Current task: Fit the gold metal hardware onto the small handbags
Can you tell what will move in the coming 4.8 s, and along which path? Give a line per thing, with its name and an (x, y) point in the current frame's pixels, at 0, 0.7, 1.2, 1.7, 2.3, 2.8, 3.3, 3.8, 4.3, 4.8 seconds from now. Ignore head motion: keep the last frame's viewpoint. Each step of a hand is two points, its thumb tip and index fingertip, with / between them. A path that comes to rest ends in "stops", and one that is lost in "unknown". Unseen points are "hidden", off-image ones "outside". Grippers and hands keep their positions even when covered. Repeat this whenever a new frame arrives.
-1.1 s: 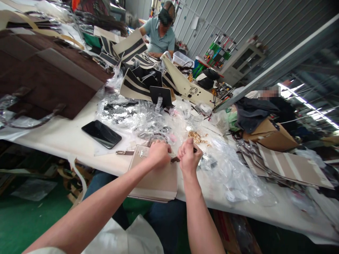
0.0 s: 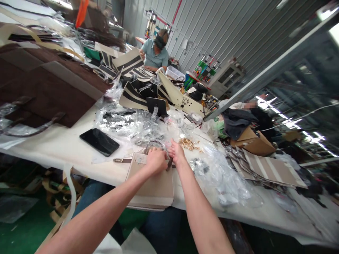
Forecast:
dark flat metal tool: (172, 157) (175, 156) (177, 155) (179, 160) (180, 162) (183, 163) (192, 168) stops
left hand: (164, 164)/(167, 161) (163, 164)/(166, 162) (164, 165)/(167, 162) (163, 164)/(166, 163) (164, 164)/(166, 162) (164, 164)/(167, 162) (165, 164)/(167, 162) (164, 164)/(169, 161) (164, 164)/(170, 161) (138, 150)/(135, 148)

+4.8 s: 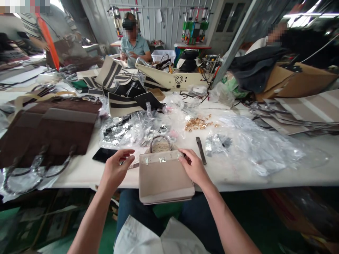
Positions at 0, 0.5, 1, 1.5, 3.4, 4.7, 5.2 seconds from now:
dark flat metal tool: (201, 150) (201, 150) (202, 152) (187, 155) (136, 158) hidden (137, 152)
left hand: (135, 156)/(134, 153) (127, 163)/(126, 159) (143, 160)/(143, 157) (142, 162)/(142, 159) (144, 165)/(146, 152) stops
right hand: (181, 157)/(178, 150) (185, 152)/(185, 144) (194, 140)/(199, 141) (188, 130)/(192, 143) (133, 140)/(145, 155) unknown

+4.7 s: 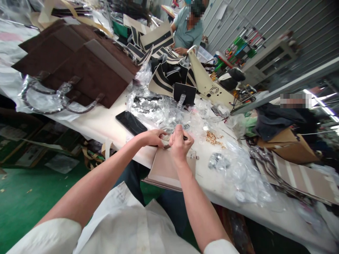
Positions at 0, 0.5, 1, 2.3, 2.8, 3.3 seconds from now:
small beige handbag: (171, 167) (170, 167) (169, 167) (169, 163) (173, 153) (177, 145)

